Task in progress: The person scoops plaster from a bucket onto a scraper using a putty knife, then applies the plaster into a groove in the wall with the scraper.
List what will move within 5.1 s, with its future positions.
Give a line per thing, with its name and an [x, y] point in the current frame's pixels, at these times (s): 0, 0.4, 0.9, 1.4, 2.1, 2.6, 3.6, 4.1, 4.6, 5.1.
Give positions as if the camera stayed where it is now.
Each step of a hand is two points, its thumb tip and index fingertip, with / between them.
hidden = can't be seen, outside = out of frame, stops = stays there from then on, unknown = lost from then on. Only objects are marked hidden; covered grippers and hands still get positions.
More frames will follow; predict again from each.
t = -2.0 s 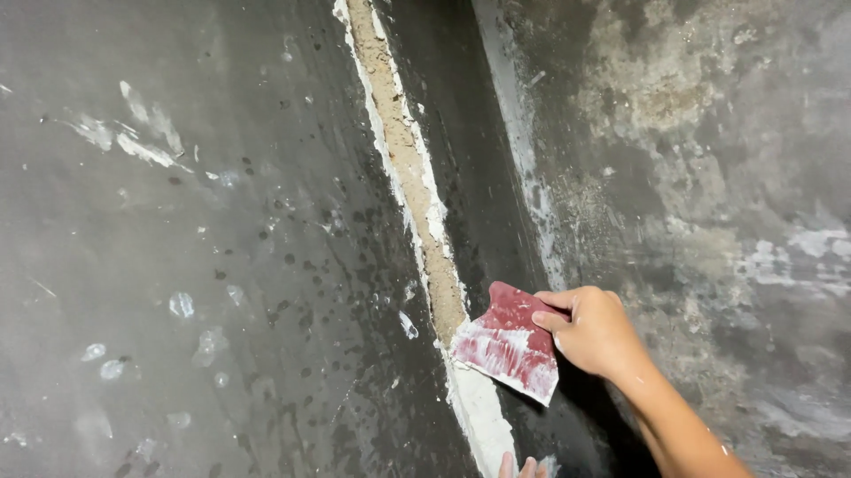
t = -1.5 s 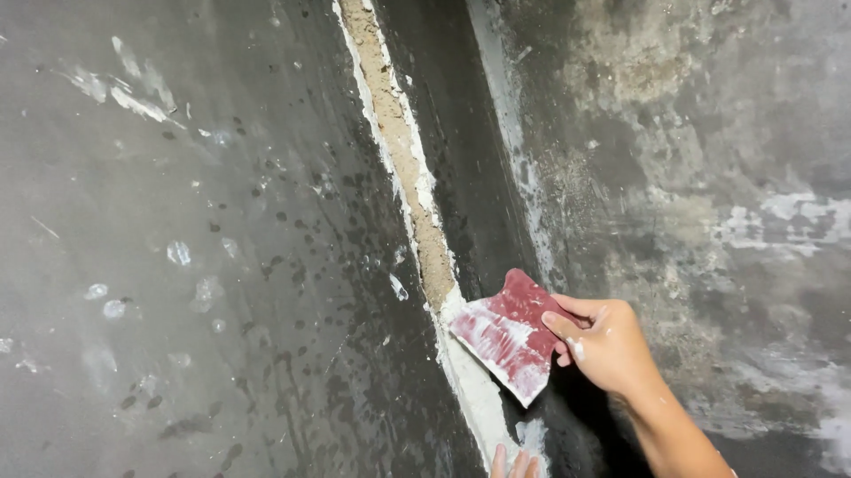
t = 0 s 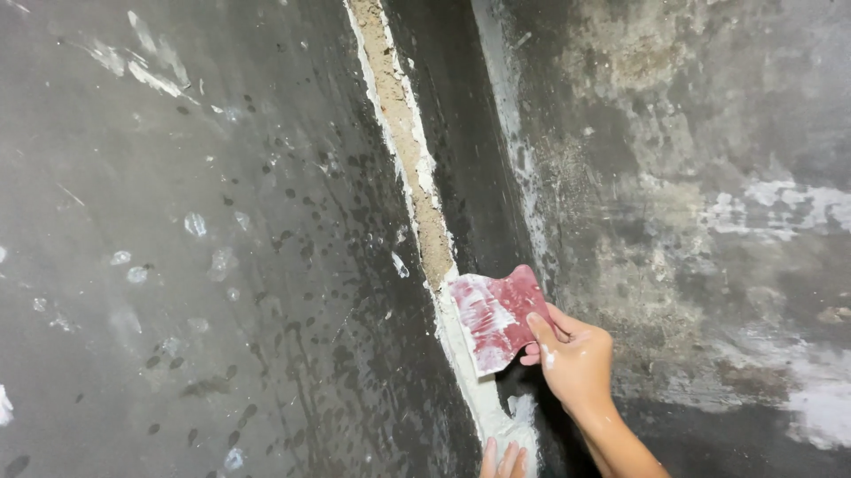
red plastic scraper: [501, 316] [501, 347] [499, 301] [488, 303] [489, 315] [505, 332] [514, 341] [495, 330] [486, 319] [487, 331]
left hand: [523, 456]/[523, 460] [526, 451]/[526, 455] [522, 452]/[523, 453] [526, 459]/[526, 458] [523, 471]/[528, 470] outside/[520, 475] outside/[522, 474] outside/[526, 471] outside/[517, 470] outside/[522, 477]
right hand: [524, 324]/[531, 308] [530, 350]/[536, 332] [534, 298]/[540, 282] [516, 303]/[528, 291] [520, 319]/[526, 305] [540, 339]/[547, 322] [550, 346]/[558, 331] [520, 337]/[532, 326] [518, 324]/[528, 311] [521, 334]/[529, 321]

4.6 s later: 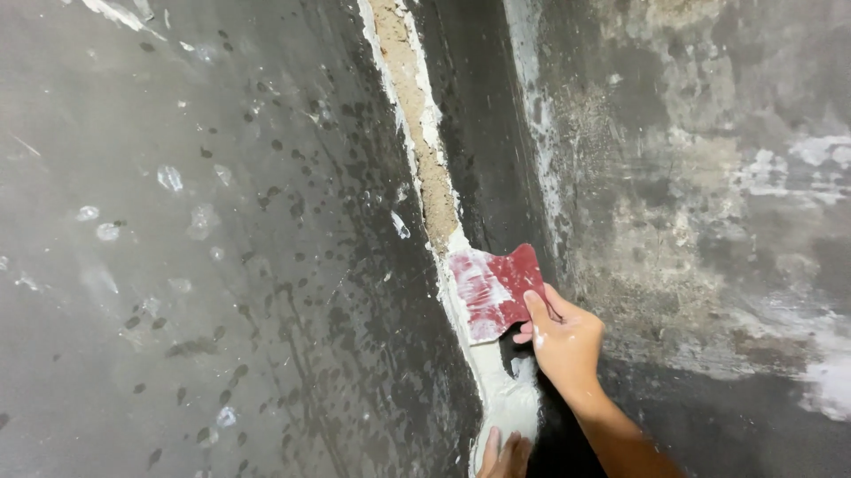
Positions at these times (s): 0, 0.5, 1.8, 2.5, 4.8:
red plastic scraper: [496, 291] [496, 303] [498, 299] [512, 330] [515, 315]
left hand: [529, 447]/[518, 434] [530, 453]/[522, 441] [518, 460]/[521, 452] outside/[508, 451] outside/[522, 463]
right hand: [529, 296]/[539, 283] [531, 307]/[540, 293] [530, 299]/[539, 285] [542, 333]/[554, 323] [549, 325]/[552, 313]

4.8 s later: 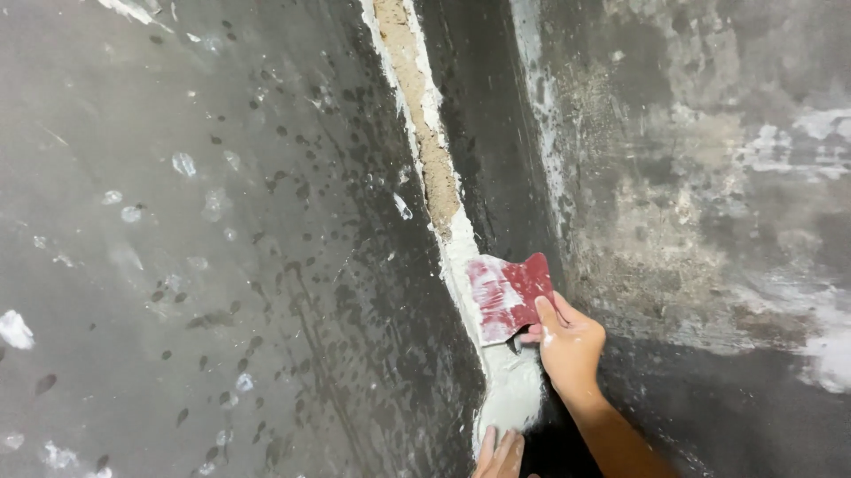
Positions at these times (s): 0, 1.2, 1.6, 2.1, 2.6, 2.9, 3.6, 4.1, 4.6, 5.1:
red plastic scraper: [511, 295] [555, 370] [564, 387] [581, 407] [568, 433] [544, 455] outside outside outside outside
left hand: [539, 469]/[518, 439] outside/[510, 448] outside/[528, 460] outside outside outside outside outside outside outside
right hand: [544, 304]/[549, 293] [595, 377]/[593, 371] [603, 395]/[602, 384] [619, 415]/[614, 404] [602, 451]/[601, 438] outside/[586, 469] outside outside outside outside

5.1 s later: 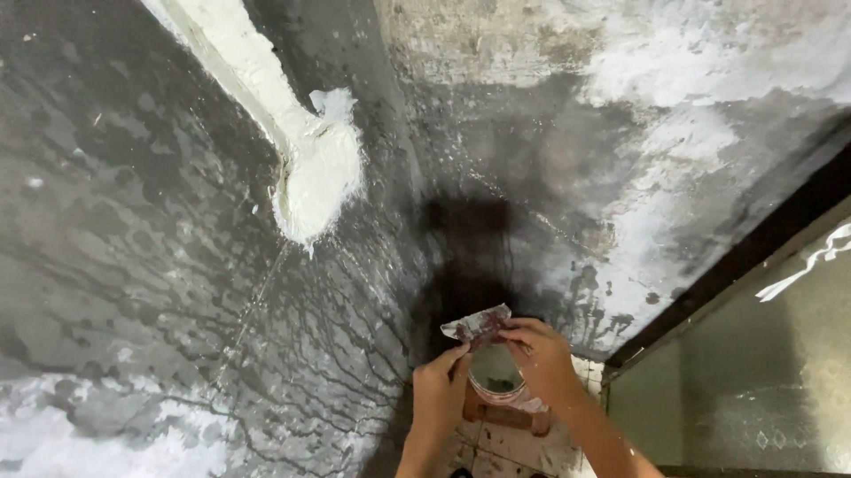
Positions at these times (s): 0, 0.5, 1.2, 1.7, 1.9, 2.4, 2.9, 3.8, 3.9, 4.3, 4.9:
red plastic scraper: [477, 327] [472, 323] [493, 334] [515, 345] [520, 341] [531, 325] [523, 317] [508, 309] [507, 311] [512, 314] [516, 319]
left hand: [465, 357]/[463, 342] [458, 337]/[459, 328] [487, 347]/[486, 341] [506, 372]/[506, 364] [510, 374]/[510, 365] [506, 367]/[506, 363] [498, 346]/[490, 338] [491, 337]/[486, 330] [491, 336]/[486, 329] [487, 340]/[482, 332] [480, 349]/[478, 342]
right hand: [509, 341]/[503, 328] [498, 339]/[498, 326] [520, 350]/[513, 352] [533, 357]/[536, 355] [536, 352]/[540, 350] [543, 338]/[548, 332] [533, 326]/[536, 323] [515, 318]/[517, 316] [516, 320]/[518, 318] [523, 325]/[526, 323] [531, 330]/[534, 326]

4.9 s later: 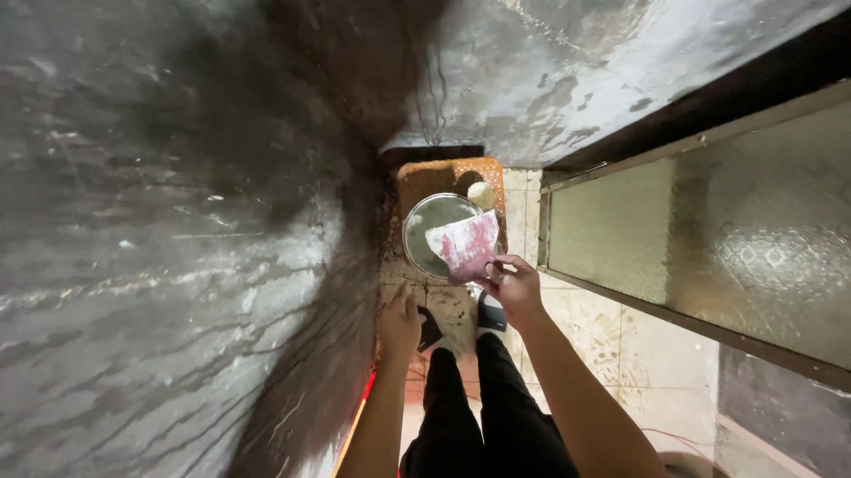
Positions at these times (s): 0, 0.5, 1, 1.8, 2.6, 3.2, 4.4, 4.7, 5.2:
red plastic scraper: [465, 247] [454, 258] [455, 310] outside hidden hidden hidden hidden hidden
left hand: [411, 296]/[408, 280] [433, 305]/[429, 287] [425, 363]/[420, 341] outside unknown
right hand: [490, 264]/[493, 258] [481, 281]/[481, 270] [479, 349]/[476, 329] outside outside unknown

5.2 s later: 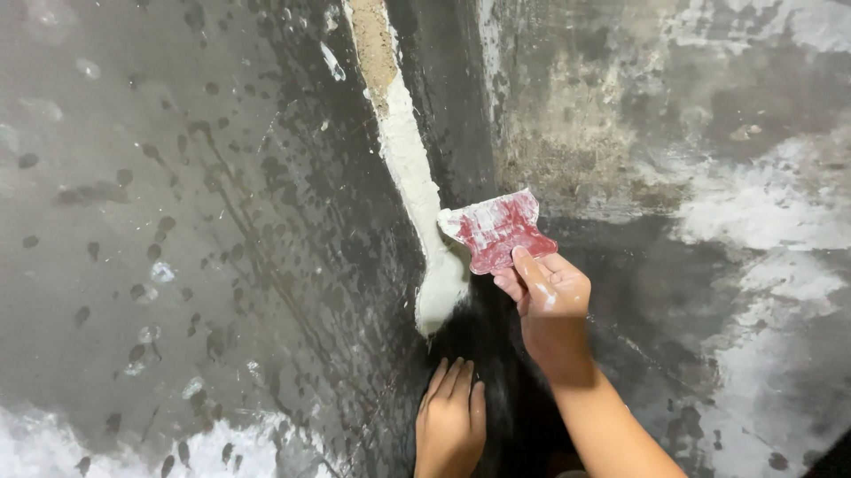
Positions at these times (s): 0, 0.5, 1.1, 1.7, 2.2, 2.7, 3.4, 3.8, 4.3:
red plastic scraper: [497, 231] [516, 206] [509, 182] [491, 142] [448, 111] [436, 137] [446, 139] [452, 137] [444, 137]
left hand: [476, 387]/[467, 364] [502, 333]/[487, 306] [500, 307]/[483, 279] [484, 308]/[471, 281] [483, 318]/[470, 293] [487, 335]/[475, 309] [490, 331]/[479, 313] [492, 334]/[482, 315] [490, 340]/[482, 322]
right hand: [522, 253]/[511, 251] [546, 225]/[531, 226] [536, 201]/[524, 199] [507, 176]/[501, 174] [468, 157]/[477, 144] [484, 152]/[475, 140] [497, 134]/[487, 120] [507, 129]/[495, 114] [496, 139]/[486, 121]

